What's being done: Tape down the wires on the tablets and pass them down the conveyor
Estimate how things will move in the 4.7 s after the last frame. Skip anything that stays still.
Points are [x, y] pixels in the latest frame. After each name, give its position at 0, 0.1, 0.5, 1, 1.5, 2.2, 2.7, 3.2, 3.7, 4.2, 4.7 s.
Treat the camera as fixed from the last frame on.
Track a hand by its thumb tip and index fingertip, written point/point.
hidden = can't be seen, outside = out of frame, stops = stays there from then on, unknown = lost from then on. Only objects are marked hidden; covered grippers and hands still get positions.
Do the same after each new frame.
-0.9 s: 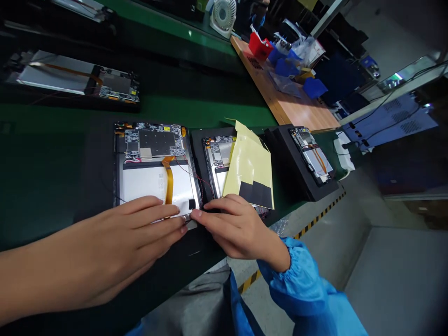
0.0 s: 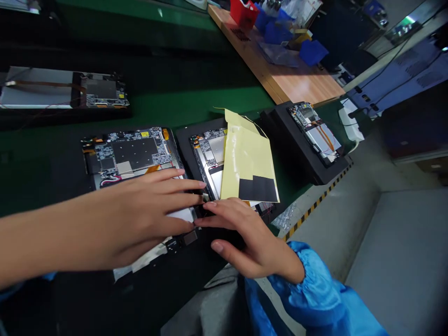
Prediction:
left hand: [173, 220]/[192, 234] [186, 213]/[189, 231] [199, 214]/[198, 230] [203, 209]/[190, 221] [204, 209]/[191, 222] [190, 221]/[191, 224] [194, 219]/[193, 221] [159, 239]/[201, 233] [224, 208]/[234, 196] [227, 210]/[232, 199] [244, 210]/[241, 196]
right hand: [213, 244]/[201, 203] [214, 244]/[204, 207] [238, 266]/[248, 219] [221, 256]/[195, 233] [224, 248]/[203, 227] [212, 263]/[217, 214] [187, 277]/[191, 224] [261, 209]/[243, 204] [242, 184]/[234, 186] [253, 181]/[250, 188] [254, 182]/[254, 189]

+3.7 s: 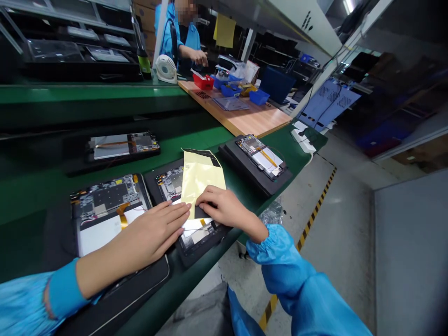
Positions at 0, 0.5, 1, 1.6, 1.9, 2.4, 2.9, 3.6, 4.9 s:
open tablet on black foam pad: [122, 146] [122, 146] [122, 146] [122, 146] [122, 146] [122, 146] [122, 146] [122, 146] [172, 134]
small black tape piece: hidden hidden [199, 205] [206, 180] [158, 195] [157, 207] [147, 213] [148, 208] hidden
left hand: [181, 226]/[196, 216] [182, 227]/[194, 218] [193, 224]/[197, 214] [158, 204]/[171, 198] [139, 211]/[158, 207] [150, 200]/[142, 211] [146, 201]/[137, 211] [146, 211]/[155, 207] [151, 129]/[148, 134]
right hand: [201, 204]/[194, 207] [204, 200]/[202, 206] [203, 200]/[204, 206] [208, 193]/[203, 189] [163, 213]/[154, 207] [147, 216]/[163, 205] [134, 226]/[153, 212] [154, 215]/[157, 203] [184, 119]/[190, 116]

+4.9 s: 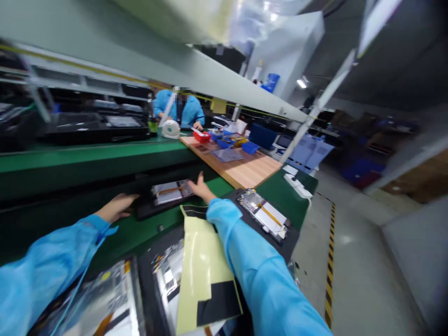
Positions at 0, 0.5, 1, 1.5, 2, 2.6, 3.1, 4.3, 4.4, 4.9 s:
open tablet on black foam pad: [170, 192] [205, 168] [265, 210] stops
small black tape piece: hidden hidden hidden [167, 311] [156, 304] [146, 298] hidden hidden hidden [134, 329]
right hand: [184, 179]/[189, 174] [235, 166]/[247, 162] [297, 235]/[314, 227] [171, 308]/[173, 303] [129, 311]/[145, 311] outside/[145, 296] outside/[165, 290] [148, 333]/[148, 322] outside/[147, 335] [133, 334]/[132, 329]

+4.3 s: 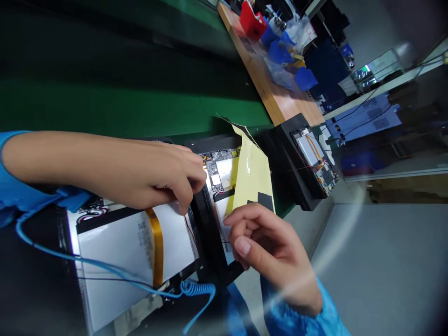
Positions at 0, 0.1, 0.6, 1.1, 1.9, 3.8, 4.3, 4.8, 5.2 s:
open tablet on black foam pad: [133, 233] [133, 233] [133, 233] [133, 233] [133, 233] [206, 203] outside outside outside
right hand: [224, 238]/[221, 227] [215, 240]/[214, 235] [190, 225]/[185, 219] [187, 222]/[182, 222] [189, 208]/[183, 208] [258, 245]/[218, 197] outside [121, 39]/[133, 50] [260, 203]/[244, 201]

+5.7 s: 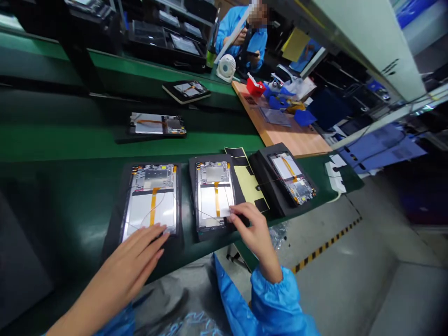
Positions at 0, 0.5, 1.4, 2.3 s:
yellow tape backing sheet: [248, 182] [246, 180] [235, 205] [232, 204]
left hand: [162, 252]/[174, 236] [215, 261]/[234, 257] [217, 208]/[207, 192] [210, 205]/[204, 190]
right hand: [232, 213]/[226, 210] [242, 196]/[244, 191] [214, 228]/[209, 220] [214, 229]/[212, 235]

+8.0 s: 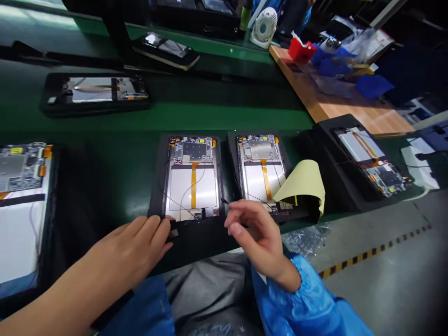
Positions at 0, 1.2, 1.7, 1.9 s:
small black tape piece: [225, 202] [220, 216] [210, 211] [208, 212]
wide black tape strip: [113, 309] [153, 240] hidden hidden
left hand: [161, 243]/[168, 233] [204, 220]/[210, 225] unknown
right hand: [230, 225]/[230, 207] [214, 227]/[240, 198] [215, 220]/[210, 191] [216, 219]/[207, 189]

